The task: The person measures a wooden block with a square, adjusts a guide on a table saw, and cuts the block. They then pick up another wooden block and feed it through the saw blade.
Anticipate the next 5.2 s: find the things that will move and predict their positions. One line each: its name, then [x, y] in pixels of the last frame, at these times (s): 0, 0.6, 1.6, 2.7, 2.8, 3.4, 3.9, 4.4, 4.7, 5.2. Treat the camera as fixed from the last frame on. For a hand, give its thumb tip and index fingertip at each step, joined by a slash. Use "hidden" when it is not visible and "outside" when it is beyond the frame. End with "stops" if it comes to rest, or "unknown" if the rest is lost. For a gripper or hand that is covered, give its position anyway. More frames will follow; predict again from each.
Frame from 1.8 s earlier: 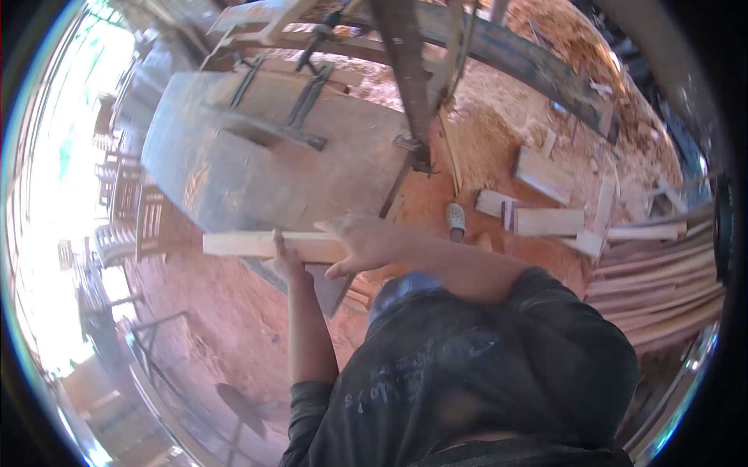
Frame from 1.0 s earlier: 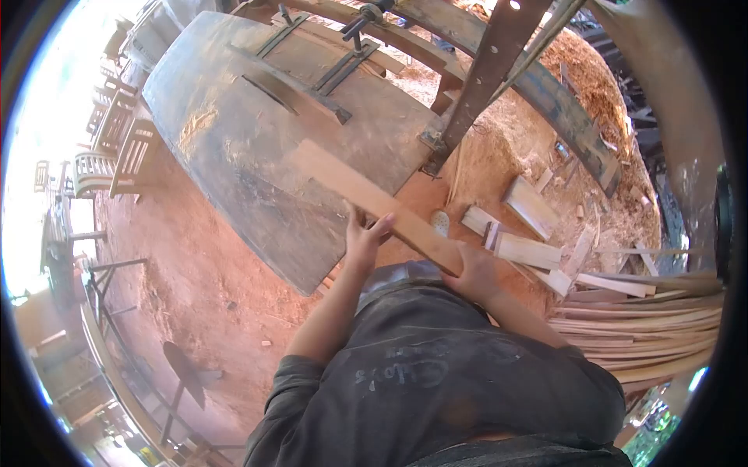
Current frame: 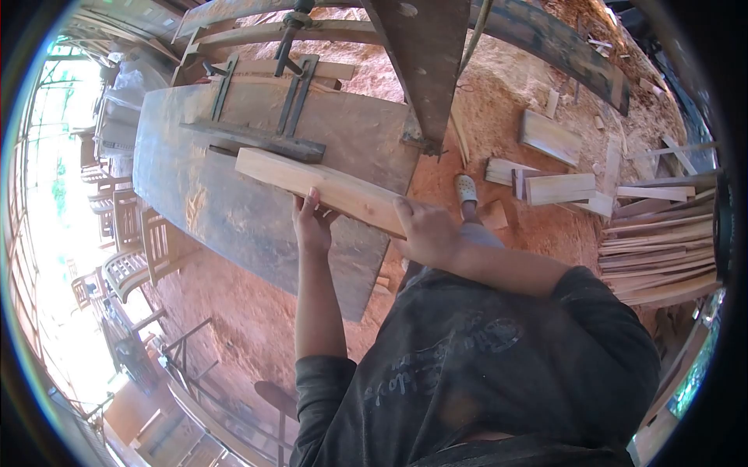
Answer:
long pale wooden block: [331, 190] [330, 186] [300, 178] [284, 172] [283, 171] [276, 167] [290, 172] [272, 168] [266, 165] [264, 164]
left hand: [313, 190]/[307, 176] [316, 184]/[308, 173] [295, 178]/[293, 168] [276, 171]/[277, 163] [276, 170]/[275, 162] [267, 168]/[268, 160] [284, 173]/[283, 165] [265, 168]/[266, 161] stops
right hand: [395, 241]/[397, 199] [400, 233]/[401, 194] [363, 219]/[369, 181] [340, 209]/[343, 173] [339, 208]/[343, 173] [329, 205]/[334, 167] [351, 214]/[355, 174] [330, 206]/[332, 170] [321, 202]/[321, 167] [312, 199]/[316, 163]

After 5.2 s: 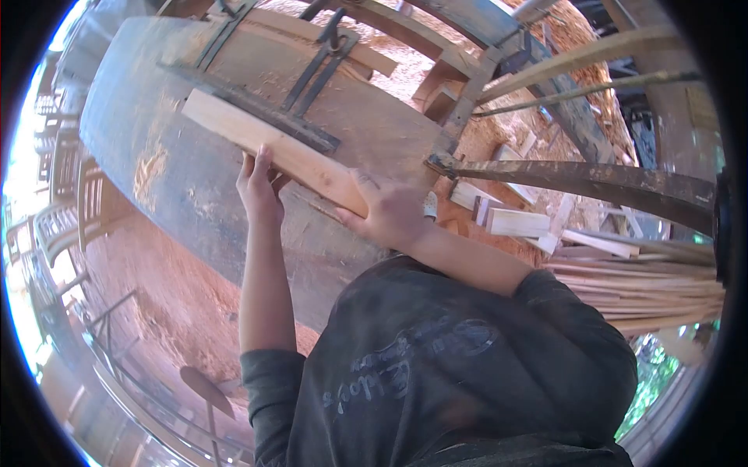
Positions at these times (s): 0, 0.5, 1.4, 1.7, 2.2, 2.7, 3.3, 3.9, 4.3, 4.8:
long pale wooden block: [278, 149] [274, 147] [252, 137] [247, 132] [237, 129] [234, 125] [227, 117] [213, 115] [228, 124] [237, 133]
left hand: [268, 151]/[262, 142] [281, 161]/[273, 147] [263, 149]/[256, 136] [256, 144]/[252, 131] [247, 140]/[243, 130] [265, 150]/[263, 144] [253, 142]/[251, 132] [239, 135]/[243, 130] [235, 133]/[238, 127] [228, 130]/[226, 122]
right hand: [342, 214]/[355, 171] [334, 206]/[347, 163] [309, 195]/[321, 150] [305, 188]/[317, 145] [292, 182]/[303, 140] [283, 175]/[296, 134] [271, 168]/[285, 126] [259, 160]/[272, 122] [254, 166]/[259, 119] [237, 155]/[251, 122]

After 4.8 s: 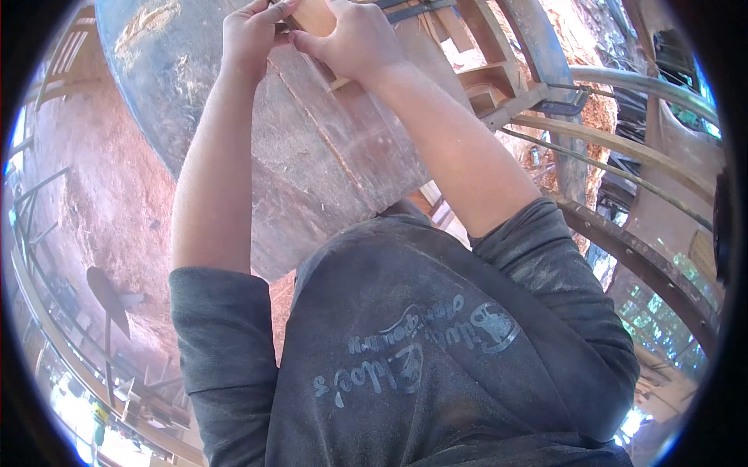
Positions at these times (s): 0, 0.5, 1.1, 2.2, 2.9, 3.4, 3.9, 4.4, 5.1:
long pale wooden block: [303, 8] outside [297, 13] outside outside outside outside outside outside
left hand: [291, 0]/outside outside outside outside outside outside [151, 82]/[135, 84] [152, 107]/[137, 110] [149, 105]/[134, 107]
right hand: [298, 29]/[331, 5] [297, 23]/[333, 5] [283, 9]/outside outside outside outside outside outside outside

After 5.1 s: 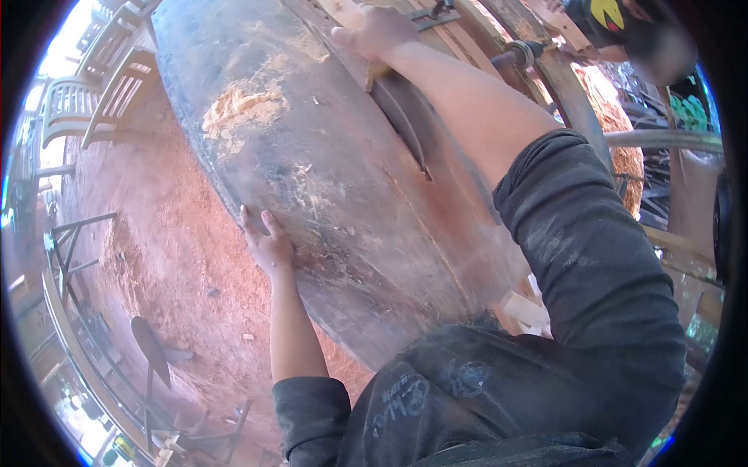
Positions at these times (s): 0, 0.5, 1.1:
long pale wooden block: [348, 15] outside [253, 109]
right hand: [335, 34]/[366, 18] outside [235, 139]/[252, 103]

